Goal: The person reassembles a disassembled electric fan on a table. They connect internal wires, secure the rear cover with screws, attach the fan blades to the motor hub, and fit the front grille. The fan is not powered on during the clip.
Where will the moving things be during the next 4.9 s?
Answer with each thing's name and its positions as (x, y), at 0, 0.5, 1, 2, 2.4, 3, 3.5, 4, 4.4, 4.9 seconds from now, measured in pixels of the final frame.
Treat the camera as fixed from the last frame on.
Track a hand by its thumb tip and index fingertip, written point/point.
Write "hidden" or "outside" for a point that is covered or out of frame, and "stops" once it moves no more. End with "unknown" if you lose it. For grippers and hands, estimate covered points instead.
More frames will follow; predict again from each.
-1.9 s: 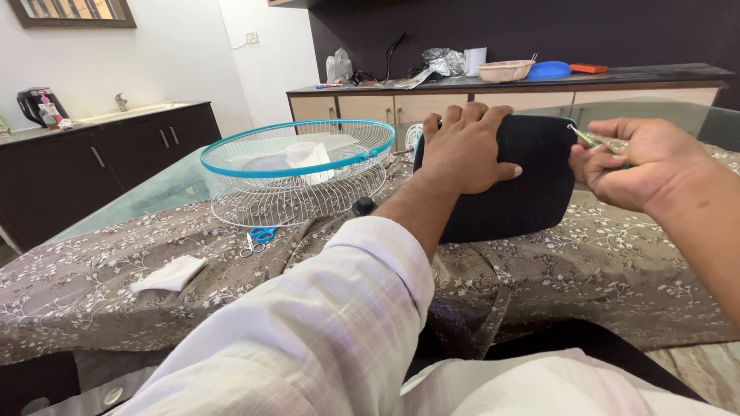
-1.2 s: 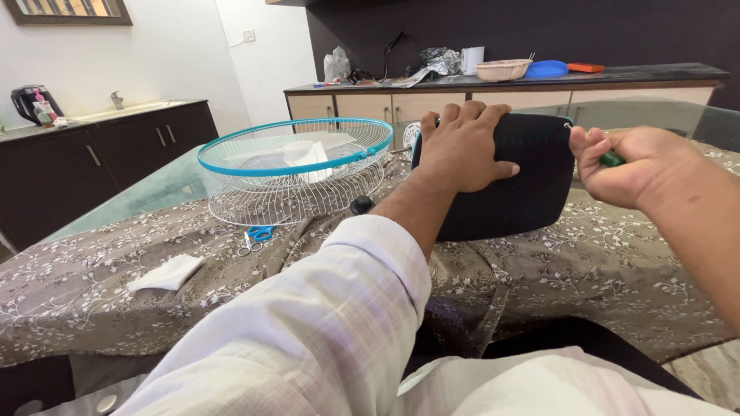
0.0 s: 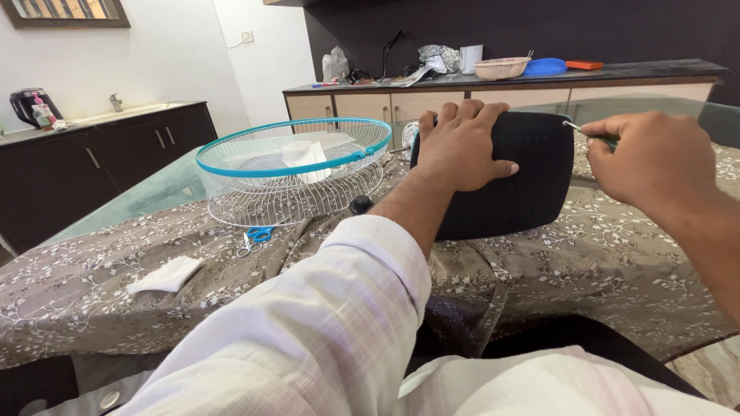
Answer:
green screwdriver: (601, 139) (579, 127) (605, 131) (520, 242) (517, 240) (510, 230) (482, 199) (478, 207) (463, 223) (323, 229)
left hand: (514, 172)/(502, 104) (518, 176)/(502, 104) (515, 174)/(504, 105) (399, 179)/(409, 146) (396, 243)/(392, 238) (390, 214)/(383, 220) (488, 214)/(490, 226) (487, 209)/(471, 206) (442, 195)/(456, 209) (292, 207)/(292, 216)
right hand: (597, 149)/(594, 139) (604, 136)/(592, 134) (609, 120)/(596, 130) (505, 258)/(523, 264) (502, 258)/(520, 265) (526, 231)/(512, 241) (500, 219)/(484, 214) (498, 229)/(489, 233) (492, 234)/(481, 235) (584, 216)/(578, 213)

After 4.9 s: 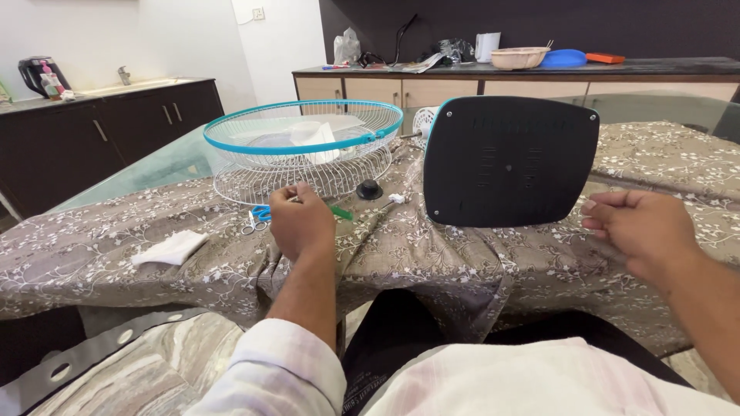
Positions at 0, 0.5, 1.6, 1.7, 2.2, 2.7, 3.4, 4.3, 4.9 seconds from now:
green screwdriver: (331, 209) (326, 205) (345, 215) (344, 212) (412, 165) (552, 180) (603, 203) (588, 207) (569, 209)
turquoise fan body with black base plate and white motor: (509, 162) (509, 162) (509, 162) (509, 162) (509, 162) (509, 162) (512, 139) (495, 134) (484, 134)
left hand: (301, 185)/(300, 194) (319, 200)/(289, 200) (343, 226)/(325, 220) (344, 224)/(336, 221) (402, 174)/(414, 162) (490, 216)/(477, 173) (442, 182)/(427, 170) (533, 201)/(536, 202) (530, 206)/(526, 204)
right hand: (593, 211)/(588, 208) (568, 224)/(566, 220) (562, 220)/(566, 221) (563, 220)/(567, 219) (601, 195)/(597, 201) (557, 205)/(551, 227) (595, 181)/(588, 192) (599, 180)/(582, 203) (571, 226)/(571, 204)

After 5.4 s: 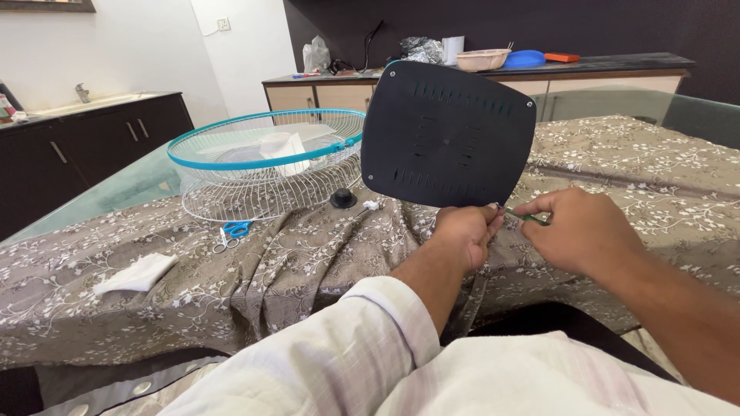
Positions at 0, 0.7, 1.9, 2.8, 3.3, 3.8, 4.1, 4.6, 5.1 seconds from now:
green screwdriver: (530, 216) (507, 210) (517, 215) (517, 212) (517, 211) (517, 214) (512, 213) (521, 215) (514, 215)
turquoise fan body with black base plate and white motor: (447, 138) (446, 137) (445, 137) (462, 130) stops
left hand: (495, 206)/(495, 207) (496, 208)/(496, 209) (497, 205)/(497, 208) (492, 202)/(490, 207) (491, 200)/(491, 207) (485, 193)/(484, 201) (484, 194)/(485, 205) (485, 193)/(483, 202) (484, 192)/(482, 199)
right hand: (524, 230)/(519, 216) (525, 218)/(515, 211) (517, 228)/(520, 221) (529, 214)/(534, 223) (525, 216)/(528, 214) (527, 208)/(534, 219) (519, 219)/(524, 216) (529, 223)/(528, 211) (524, 223)/(523, 220)

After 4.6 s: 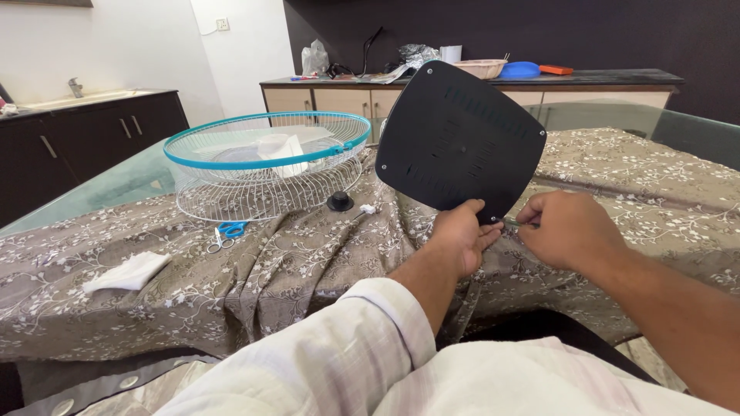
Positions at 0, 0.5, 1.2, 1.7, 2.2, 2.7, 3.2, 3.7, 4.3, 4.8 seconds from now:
green screwdriver: (516, 223) (509, 223) (530, 243) (524, 244) (515, 257) (432, 251) (354, 245) (281, 240) stops
turquoise fan body with black base plate and white motor: (460, 144) (462, 143) (462, 145) (436, 169) (446, 174) (447, 171) (447, 173) (472, 173) (508, 135) (515, 137)
left hand: (481, 201)/(479, 210) (480, 199)/(478, 207) (465, 197)/(472, 209) (462, 207)/(488, 220) (489, 214)/(500, 222) (307, 187)/(318, 193) (321, 215)/(301, 216) (417, 185)/(389, 171) (506, 168)/(508, 172) (410, 136)/(396, 143)
right hand: (525, 231)/(523, 220) (519, 231)/(518, 229) (512, 228)/(512, 229) (518, 226)/(519, 236) (502, 232)/(500, 242) (491, 223)/(491, 233) (474, 226)/(474, 234) (459, 225)/(479, 208) (494, 189)/(557, 154) (516, 201)/(567, 151)

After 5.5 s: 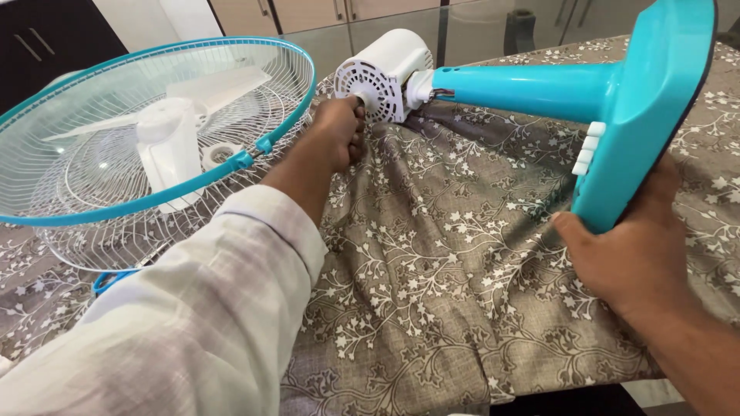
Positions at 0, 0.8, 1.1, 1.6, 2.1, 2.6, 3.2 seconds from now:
turquoise fan body with black base plate and white motor: (561, 92) (660, 96) (632, 116) (628, 99) (586, 77) (570, 85) (584, 94)
left hand: (355, 100)/(357, 114) (367, 68)/(372, 96) (356, 154)/(367, 158) (396, 34)/(392, 80) (391, 95)/(317, 48) (414, 138)/(321, 72) (429, 154)/(332, 87)
right hand: (565, 218)/(656, 147) (674, 195)/outside (692, 195)/(712, 147) (719, 135)/(721, 101) (704, 61)/(698, 53) (628, 142)/(686, 118) (662, 130)/(668, 133)

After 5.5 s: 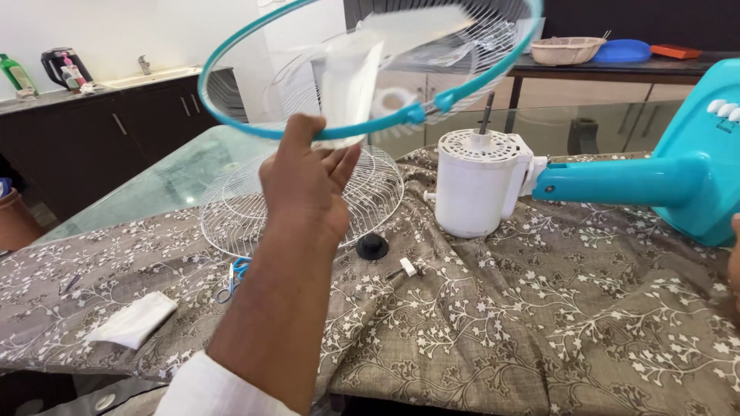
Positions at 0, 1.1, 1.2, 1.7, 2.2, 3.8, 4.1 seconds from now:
wire grille with turquoise rim: (370, 64) (495, 141) (494, 142) (497, 144) (502, 147) (502, 147) (522, 152)
white fan blades: (353, 58) (475, 112) (472, 112) (475, 113) (473, 103) (481, 116) (491, 113)
white plastic ring nut: (394, 101) (474, 192) (469, 191) (473, 192) (473, 192) outside (715, 211)
left hand: (317, 120)/(326, 134) (382, 179)/(391, 186) (378, 179)/(377, 189) (459, 160)/(408, 106) (447, 137)/(407, 116) (481, 121)/(435, 148) (476, 84)/(457, 104)
right hand: outside (662, 148)/(697, 120) (662, 149)/(697, 122) (665, 134)/(725, 85) (578, 195)/(565, 163) (737, 117)/(702, 154) (680, 158)/(655, 165)

